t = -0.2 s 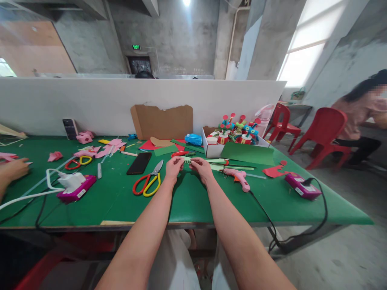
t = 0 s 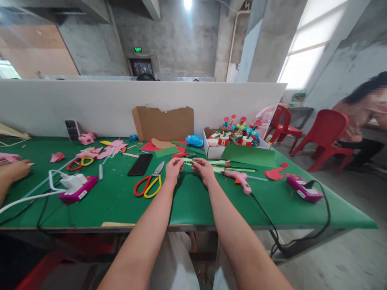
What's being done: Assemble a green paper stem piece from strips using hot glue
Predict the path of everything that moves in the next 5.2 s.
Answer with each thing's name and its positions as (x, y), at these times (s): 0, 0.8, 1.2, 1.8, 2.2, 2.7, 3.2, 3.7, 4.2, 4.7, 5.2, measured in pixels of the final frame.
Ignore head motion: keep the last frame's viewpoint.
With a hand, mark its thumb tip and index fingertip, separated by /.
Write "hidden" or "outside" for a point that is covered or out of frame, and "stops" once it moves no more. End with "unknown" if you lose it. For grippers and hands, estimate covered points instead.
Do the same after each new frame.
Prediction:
folded green paper spring: (188, 162) (189, 165) (189, 161) (189, 160) (188, 160) (189, 152) (193, 156) stops
left hand: (185, 158)/(183, 160) (189, 158)/(187, 162) (187, 157)/(186, 160) (185, 158)/(184, 157) (185, 160)/(183, 161) (187, 151)/(186, 152) (191, 156)/(192, 155) (194, 163)/(196, 165) (204, 166)/(213, 166) (228, 167)/(229, 170) (228, 167)/(230, 171)
right hand: (191, 160)/(194, 160) (188, 164)/(191, 162) (190, 161)/(192, 162) (192, 161)/(195, 160) (194, 161)/(196, 162) (184, 176)/(183, 182) (184, 174)/(182, 181) (190, 168)/(189, 172) (197, 167)/(189, 177) (207, 166)/(196, 175) (212, 163)/(200, 171)

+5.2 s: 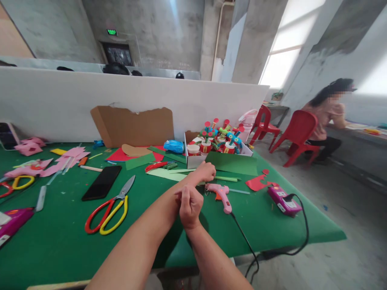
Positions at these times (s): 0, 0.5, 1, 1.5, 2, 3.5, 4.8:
light green paper strip: (224, 178) (193, 160) (176, 169) (173, 171) (149, 181) (132, 179) (135, 179)
dark green paper strip: (227, 176) (227, 176) (227, 176) (216, 171) (177, 191) (165, 193) (165, 193)
left hand: (210, 177)/(211, 180) (182, 168)/(184, 169) (171, 172)/(168, 178) (168, 172)/(165, 173) (157, 167)/(153, 169) (142, 161)/(138, 170) (146, 162)/(141, 170)
right hand: (186, 186)/(172, 195) (180, 182)/(168, 192) (215, 173)/(211, 174) (217, 169)/(213, 168) (170, 174)/(172, 175) (182, 170)/(186, 174) (167, 204)/(170, 189)

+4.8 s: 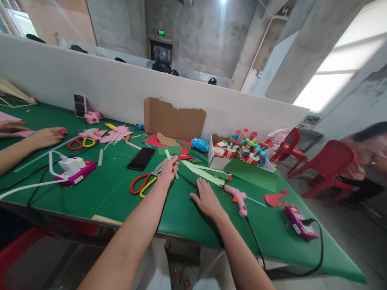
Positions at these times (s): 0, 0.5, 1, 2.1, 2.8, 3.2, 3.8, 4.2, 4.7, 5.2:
light green paper strip: (172, 164) (174, 165) (179, 168) (183, 168) (183, 169) (187, 185) (187, 183) (186, 183) (181, 181) (179, 178)
dark green paper strip: (189, 182) (189, 182) (189, 182) (196, 177) (199, 178) (204, 171) (208, 171) (204, 177) (200, 180) (196, 187)
left hand: (180, 152)/(173, 158) (183, 155)/(176, 160) (188, 158)/(182, 162) (195, 160)/(190, 167) (193, 164)/(188, 165) (203, 175)/(197, 183) (202, 174)/(196, 181) (201, 174)/(196, 180) (195, 168)/(191, 171) (190, 165)/(187, 168)
right hand: (190, 192)/(193, 180) (190, 200)/(189, 197) (188, 205)/(182, 204) (193, 169)/(194, 174) (196, 168)/(197, 172) (197, 166)/(198, 172) (202, 165)/(202, 172) (205, 163)/(204, 170) (199, 167)/(196, 171) (189, 176)/(191, 185)

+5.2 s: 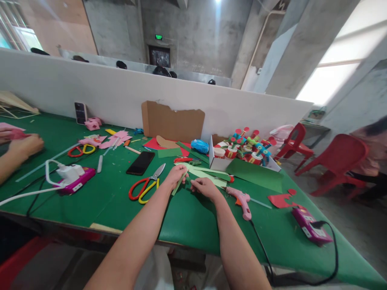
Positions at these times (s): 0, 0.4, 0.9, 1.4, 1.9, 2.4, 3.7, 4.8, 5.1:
pink hot glue gun: (242, 199) (238, 196) (241, 190) (221, 173) (210, 176) (209, 175) (209, 175) (215, 174) (218, 176)
right hand: (189, 180)/(191, 189) (232, 192)/(235, 199) (241, 198)/(243, 201) (214, 178)/(214, 180) (206, 181)/(206, 174) (205, 181)/(204, 176) (205, 181)/(205, 176) (211, 177)/(209, 179) (210, 181)/(212, 181)

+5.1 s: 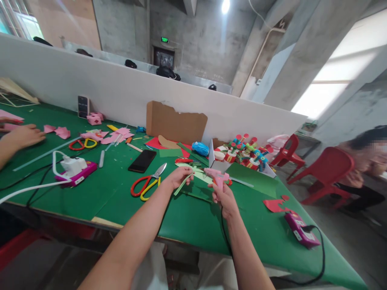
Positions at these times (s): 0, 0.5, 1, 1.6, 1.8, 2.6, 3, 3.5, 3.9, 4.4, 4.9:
light green paper strip: (183, 183) (183, 177) (183, 178) (180, 175) (181, 174) (182, 178) (182, 180) (181, 181) (180, 177) (181, 170) (184, 177)
dark green paper strip: (197, 197) (197, 197) (197, 197) (190, 196) (190, 194) (205, 185) (203, 183) (204, 178) (205, 168) (199, 168) (199, 180)
pink hot glue gun: (219, 177) (242, 195) (246, 202) (250, 205) stops
left hand: (196, 172)/(193, 173) (192, 165)/(190, 167) (193, 165)/(190, 168) (189, 163)/(186, 166) (190, 161)/(187, 164) (193, 166)/(189, 169) (196, 169)/(190, 172) (196, 170)/(191, 173) (191, 164)/(187, 166) (183, 156)/(181, 159) (192, 163)/(189, 166)
right hand: (211, 182)/(212, 182) (239, 198)/(236, 206) (240, 195)/(246, 204) (185, 196)/(187, 194) (185, 196)/(186, 191) (197, 169)/(200, 174) (196, 172)/(198, 175) (200, 170)/(201, 172) (211, 166)/(214, 169) (203, 171)/(208, 172) (197, 171)/(195, 177)

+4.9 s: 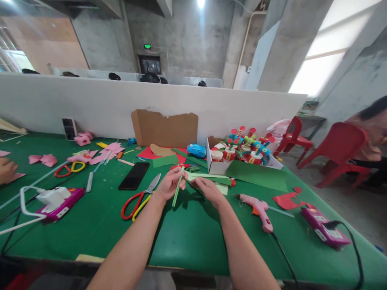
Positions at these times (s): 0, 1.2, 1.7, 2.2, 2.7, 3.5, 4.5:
light green paper strip: (178, 188) (181, 194) stops
dark green paper strip: (195, 188) (204, 188) stops
left hand: (185, 171)/(182, 174) (196, 177)/(192, 180) (197, 178)/(194, 180) stops

